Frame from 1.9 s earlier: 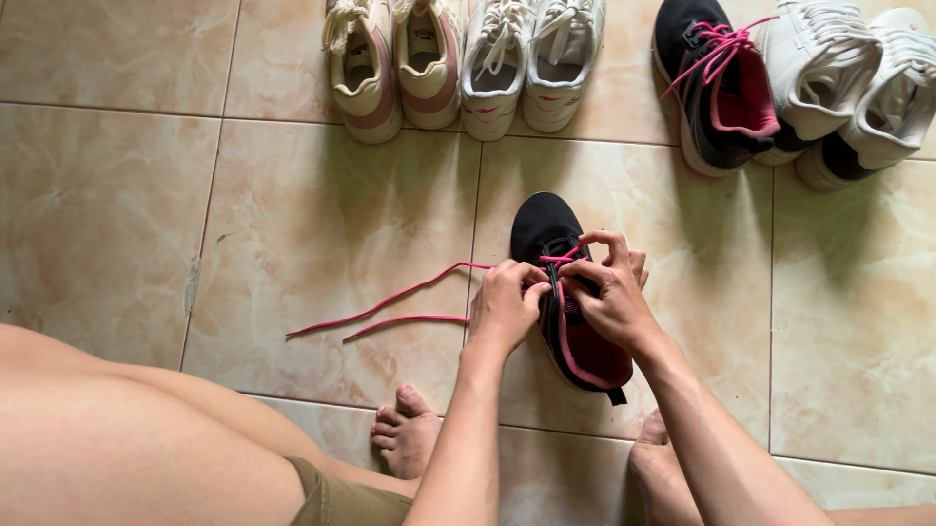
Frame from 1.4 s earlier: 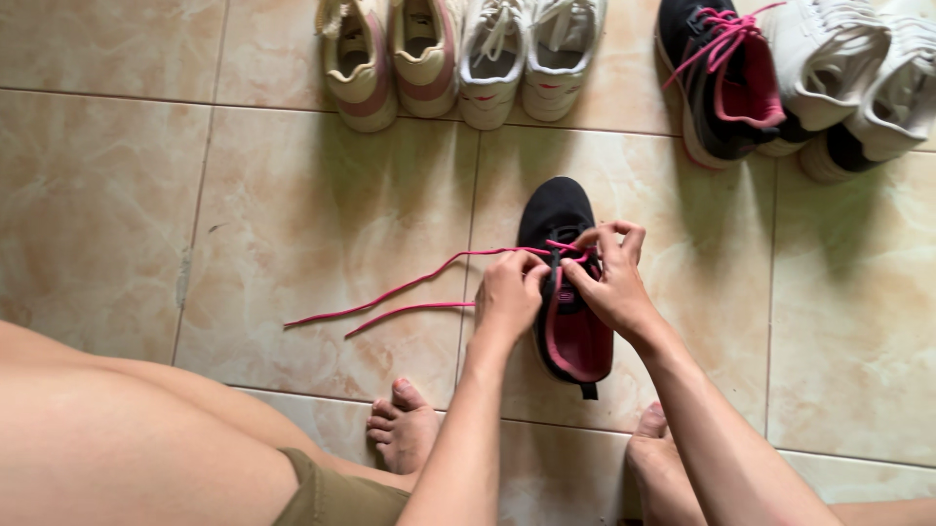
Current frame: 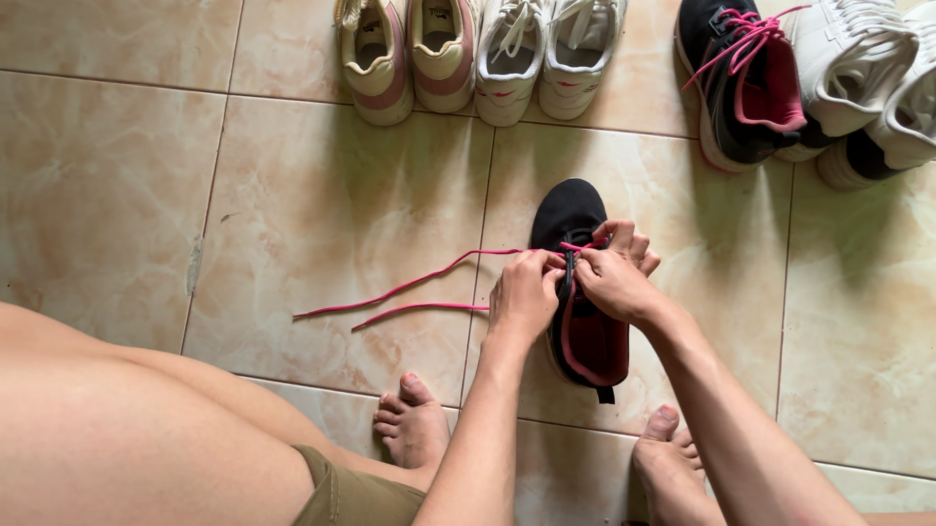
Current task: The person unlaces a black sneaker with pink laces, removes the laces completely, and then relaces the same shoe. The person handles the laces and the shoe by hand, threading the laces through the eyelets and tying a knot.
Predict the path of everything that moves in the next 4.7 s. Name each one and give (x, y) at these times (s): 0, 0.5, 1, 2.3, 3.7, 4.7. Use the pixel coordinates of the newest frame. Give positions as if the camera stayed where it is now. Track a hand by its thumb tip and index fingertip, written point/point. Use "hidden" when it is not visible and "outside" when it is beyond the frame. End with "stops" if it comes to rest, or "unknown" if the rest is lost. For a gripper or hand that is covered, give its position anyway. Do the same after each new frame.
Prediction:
pink shoelace: (510, 254) (510, 252) (513, 254) (517, 258) (532, 241) (531, 248)
right hand: (581, 263)/(577, 268) (574, 282)/(578, 267) (585, 268)/(585, 280) (591, 275)/(589, 252) (582, 284)/(589, 272) (593, 273)/(588, 281)

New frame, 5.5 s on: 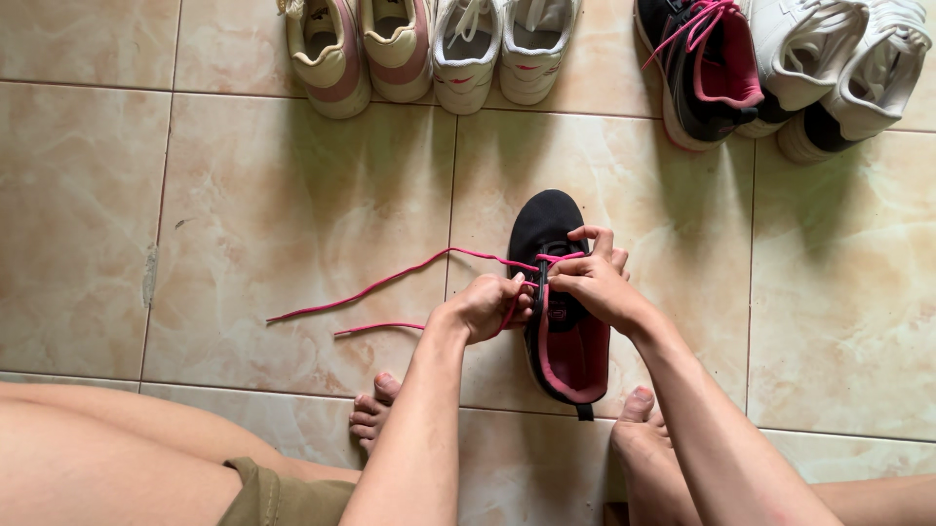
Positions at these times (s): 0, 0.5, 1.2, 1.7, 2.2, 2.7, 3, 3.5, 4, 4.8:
black sneaker with pink lining: (559, 297) (560, 300) (556, 297) (562, 303) (558, 307) (559, 308) (555, 306) (561, 299) (556, 299) (532, 296)
pink shoelace: (506, 264) (503, 257) (504, 257) (493, 256) (488, 260) (485, 264) (481, 263) (493, 257) (503, 258) (492, 249)
left hand: (524, 275)/(528, 292) (541, 293)/(539, 282) (517, 267)/(521, 285) (566, 294)/(545, 265) (558, 283)/(549, 286) (576, 276)/(568, 279) (571, 266)/(564, 275) (561, 283)/(533, 270) (527, 278)/(526, 287) (487, 248)/(498, 241)
right hand: (553, 283)/(551, 284) (557, 279)/(558, 288) (599, 251)/(585, 247) (575, 283)/(581, 259) (568, 290)/(591, 254) (573, 292)/(590, 251) (573, 300)/(587, 255) (583, 291)/(598, 262) (584, 289)/(600, 265) (558, 285)/(568, 268)

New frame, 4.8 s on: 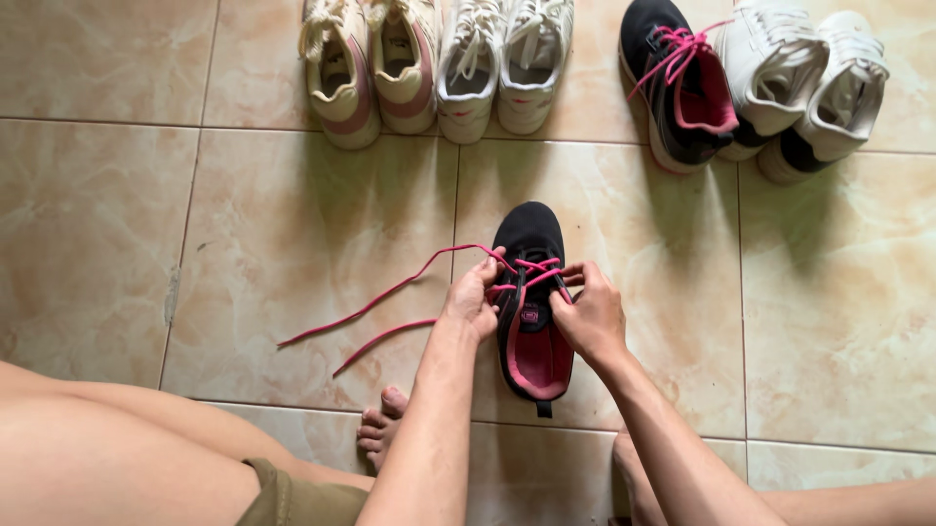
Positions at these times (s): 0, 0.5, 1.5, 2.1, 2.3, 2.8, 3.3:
black sneaker with pink lining: (532, 302) (540, 300) (535, 295) (557, 298) (560, 302) (556, 303) (548, 305)
pink shoelace: (493, 259) (478, 241) (500, 271) (486, 289) (497, 303) (501, 306) (491, 312)
left hand: (489, 258)/(499, 251) (492, 234)/(506, 231) (478, 212)/(486, 215) (570, 281)/(563, 276) (586, 289)/(575, 284) (589, 292)/(576, 290) (583, 292)/(574, 292)
right hand: (557, 291)/(566, 275) (515, 286)/(515, 260) (543, 297)/(575, 262) (598, 293)/(590, 290) stops

